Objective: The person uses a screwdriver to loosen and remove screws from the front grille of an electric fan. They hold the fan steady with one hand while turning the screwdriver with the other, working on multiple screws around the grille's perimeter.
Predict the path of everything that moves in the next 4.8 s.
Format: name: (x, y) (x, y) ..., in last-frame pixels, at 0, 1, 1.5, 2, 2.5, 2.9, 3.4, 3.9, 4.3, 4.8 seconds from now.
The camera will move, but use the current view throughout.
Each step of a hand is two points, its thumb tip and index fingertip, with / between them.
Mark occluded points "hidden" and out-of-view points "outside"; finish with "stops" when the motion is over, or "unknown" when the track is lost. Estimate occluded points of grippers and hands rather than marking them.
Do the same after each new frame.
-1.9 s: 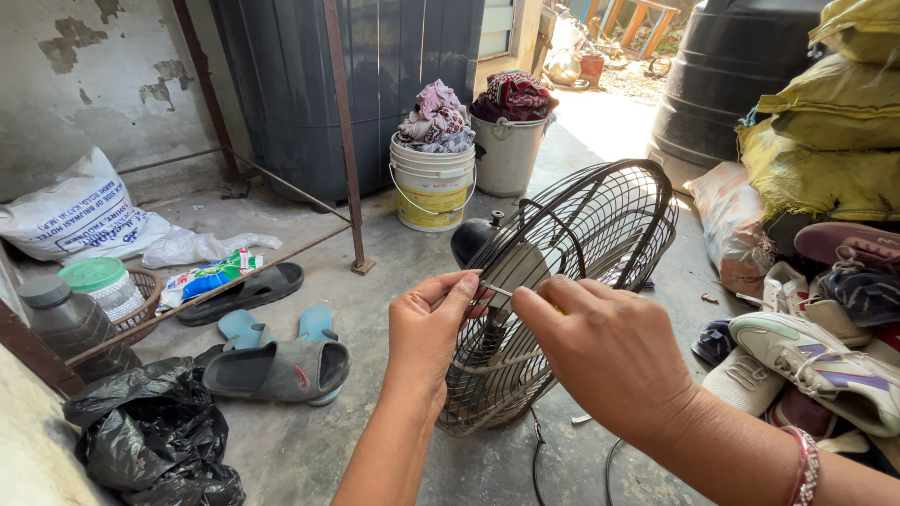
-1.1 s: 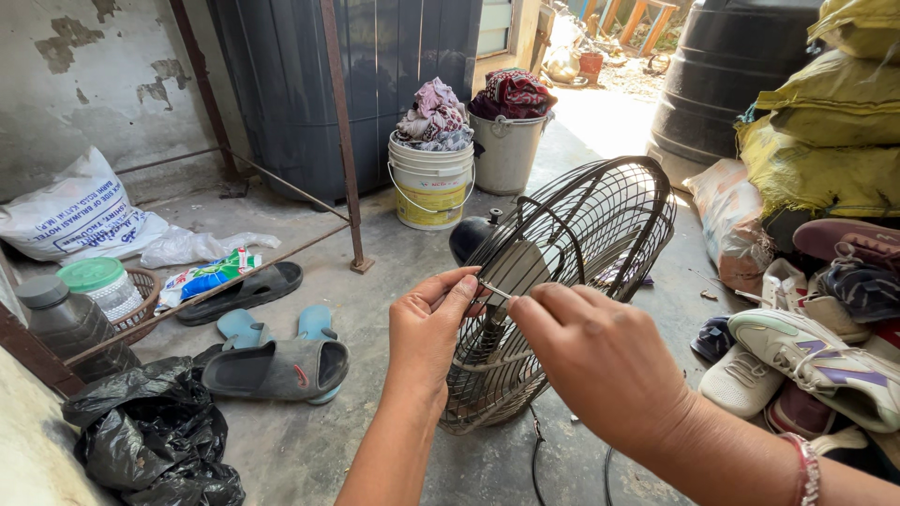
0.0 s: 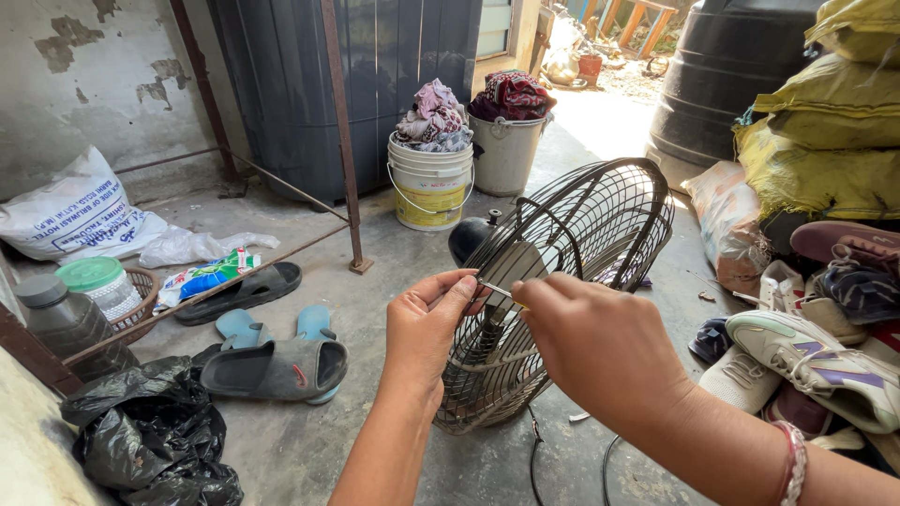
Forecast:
yellow-handled screwdriver: (519, 302) (529, 310) (527, 304) (503, 289) (503, 290) (508, 291) (530, 308) (540, 309) (523, 310) (535, 302)
right hand: (531, 317)/(521, 287) (515, 321)/(512, 295) (524, 316)/(514, 293) (533, 323)/(514, 279) (548, 335)/(516, 279) (535, 312)/(519, 282) (518, 328)/(517, 299) (559, 342)/(507, 283) (523, 326)/(521, 308) (551, 316)/(544, 301)

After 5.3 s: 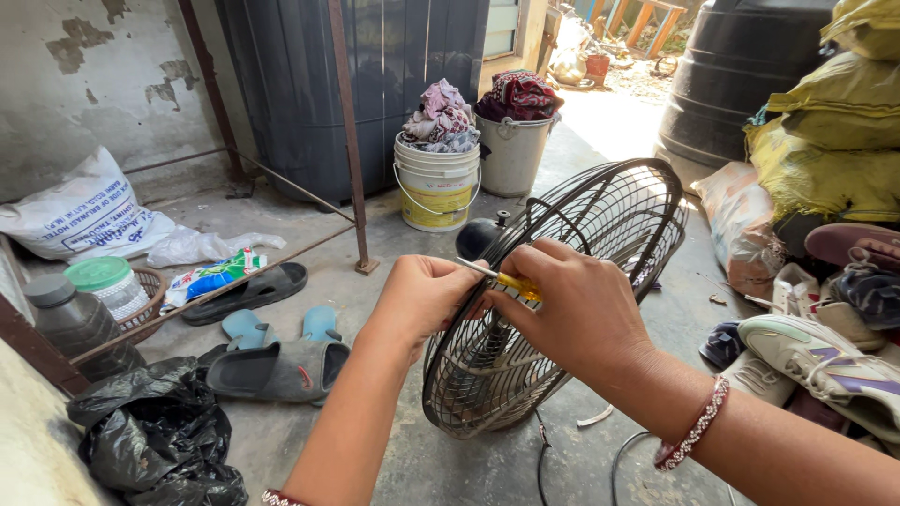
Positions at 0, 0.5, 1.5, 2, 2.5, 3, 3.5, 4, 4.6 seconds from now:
yellow-handled screwdriver: (506, 280) (500, 282) (507, 282) (540, 261) stops
left hand: (481, 265)/(487, 291) (483, 268)/(477, 278) (473, 275)/(487, 271) (472, 274)/(487, 260) (471, 285)/(484, 268) (470, 279)/(487, 257) (472, 277)/(488, 258) (470, 278)/(482, 267) (475, 284)/(491, 260)
right hand: (492, 296)/(518, 279) (480, 292)/(508, 281) (496, 284)/(503, 270) (523, 266)/(519, 238) stops

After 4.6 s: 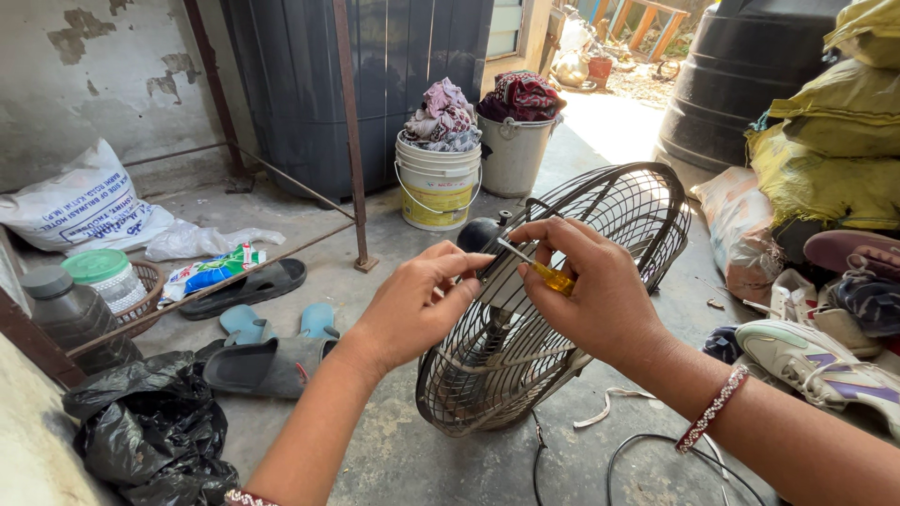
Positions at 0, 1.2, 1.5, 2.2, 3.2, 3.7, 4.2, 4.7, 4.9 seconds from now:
yellow-handled screwdriver: (540, 267) (534, 283) (531, 287) (553, 282) (530, 311) stops
right hand: (526, 272)/(520, 242) (518, 284)/(530, 257) (507, 288)/(516, 262) (557, 294)/(558, 272) (531, 327)/(512, 290) (534, 325)/(509, 286) (533, 324)/(534, 299) (530, 314)/(535, 296) (527, 316)/(539, 303)

